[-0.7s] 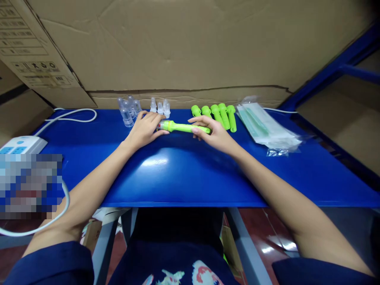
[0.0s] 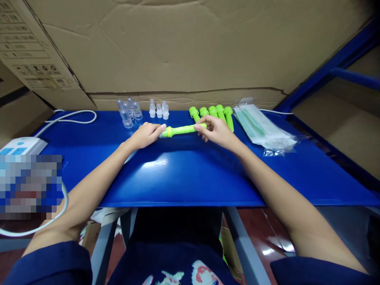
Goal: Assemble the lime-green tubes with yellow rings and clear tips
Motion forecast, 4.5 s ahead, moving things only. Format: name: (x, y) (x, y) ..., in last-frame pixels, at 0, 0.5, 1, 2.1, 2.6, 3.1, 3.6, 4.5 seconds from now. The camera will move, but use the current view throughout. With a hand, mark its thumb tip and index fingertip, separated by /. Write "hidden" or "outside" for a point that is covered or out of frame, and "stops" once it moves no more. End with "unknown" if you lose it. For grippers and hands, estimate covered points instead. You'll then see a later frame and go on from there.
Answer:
lime-green tube: (184, 130) (186, 127) (202, 110) (196, 115) (195, 117) (195, 118) (191, 120) (187, 129)
clear plastic cap: (159, 133) (161, 132) (157, 118) (149, 98) (130, 101) (131, 105) (133, 105) (137, 104)
yellow ring: (169, 132) (169, 130) (184, 110) (179, 119) (180, 120) (180, 121) (175, 124) (173, 134)
left hand: (166, 125)/(157, 138) (165, 124)/(158, 137) (158, 119)/(159, 117) (158, 105)/(151, 89) (145, 116)/(139, 100) (140, 112)/(134, 99) (152, 113)/(146, 103) (173, 139)/(178, 131)
right hand: (193, 127)/(194, 124) (195, 121)/(193, 123) (212, 108)/(210, 106) (205, 113)/(203, 109) (201, 116)/(201, 111) (200, 118)/(199, 113) (200, 119)/(199, 115) (196, 123)/(194, 123)

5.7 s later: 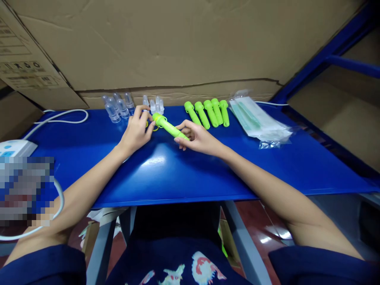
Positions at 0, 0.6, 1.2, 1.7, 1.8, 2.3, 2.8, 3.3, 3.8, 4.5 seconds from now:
lime-green tube: (171, 129) (168, 128) (175, 124) (188, 111) (190, 112) (183, 116) (182, 108) stops
lime-green tube: (225, 113) (225, 113) (225, 113) (225, 113) (225, 113) (225, 113) (225, 113) (225, 112) (222, 97) (174, 106)
yellow ring: (157, 120) (152, 118) (155, 120) (152, 121) (151, 121) (152, 123) (149, 121) (148, 116) (155, 118) (158, 97)
left hand: (155, 122)/(154, 117) (148, 122)/(147, 125) (151, 125)/(150, 128) (153, 123)/(151, 127) (152, 122)/(151, 127) (152, 126)/(155, 122) (153, 124)/(151, 117) (149, 119)/(151, 113) (158, 120)/(156, 112) (160, 100)/(158, 95)
right hand: (173, 142)/(177, 133) (172, 139)/(174, 133) (185, 133)/(181, 126) (196, 111)/(191, 112) (193, 114)/(192, 111) (181, 127)/(182, 116) (227, 103)/(226, 102) (221, 115)/(226, 120) (222, 103)/(223, 108) (177, 115)/(175, 109)

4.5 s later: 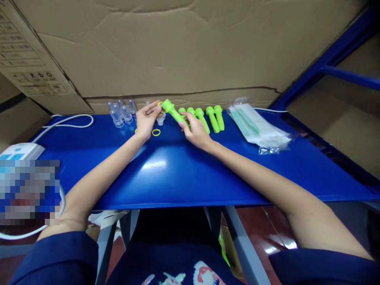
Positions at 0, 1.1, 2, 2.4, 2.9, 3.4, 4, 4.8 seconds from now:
lime-green tube: (175, 115) (175, 126) (175, 137) (177, 138) (176, 137) (178, 138) stops
yellow ring: (160, 104) (166, 106) (170, 120) (174, 119) (175, 119) (172, 120) (172, 121) (175, 122)
left hand: (162, 107)/(160, 102) (171, 108)/(167, 101) (175, 121)/(171, 117) (176, 120)/(172, 116) (176, 119)/(175, 119) (178, 122)/(172, 121) stops
right hand: (178, 121)/(177, 115) (173, 125)/(177, 125) (173, 125)/(171, 121) (175, 123)/(174, 119) (175, 122)/(175, 119) (172, 127)/(170, 115) (171, 128)/(169, 120) (170, 128)/(174, 121)

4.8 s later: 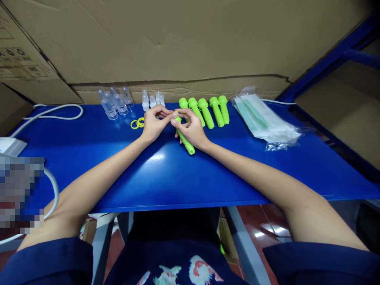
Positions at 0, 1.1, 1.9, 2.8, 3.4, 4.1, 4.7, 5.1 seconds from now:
left hand: (180, 115)/(172, 114) (177, 112)/(180, 108) (182, 125)/(186, 107) (183, 118)/(177, 108) (182, 117)/(172, 110) stops
right hand: (171, 120)/(174, 112) (177, 115)/(178, 112) (178, 114)/(180, 107) stops

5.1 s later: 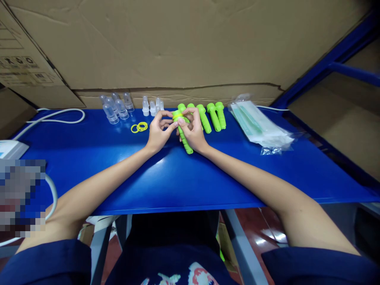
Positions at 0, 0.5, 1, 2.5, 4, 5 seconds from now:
lime-green tube: (183, 133) (183, 134) (182, 133) (180, 131) (181, 122) (184, 122)
left hand: (181, 123)/(172, 117) (182, 123)/(174, 118) (179, 120)/(171, 117) (178, 119)/(169, 119) (177, 118)/(172, 114) (175, 123)/(180, 116)
right hand: (179, 119)/(181, 111) (179, 120)/(180, 114) (177, 120)/(182, 114) (170, 128)/(179, 116) (172, 125)/(181, 108) (176, 123)/(184, 108)

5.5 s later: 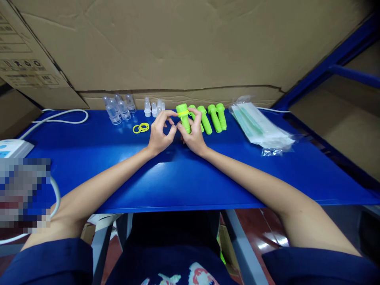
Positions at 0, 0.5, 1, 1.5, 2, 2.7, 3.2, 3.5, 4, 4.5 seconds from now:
right hand: (175, 126)/(181, 109) (176, 125)/(185, 113) (176, 127)/(182, 114) (176, 126)/(180, 113) (178, 125)/(184, 115) (178, 124)/(185, 116) (176, 125)/(182, 117) (178, 125)/(183, 117) (179, 122)/(185, 112) (180, 118)/(180, 114)

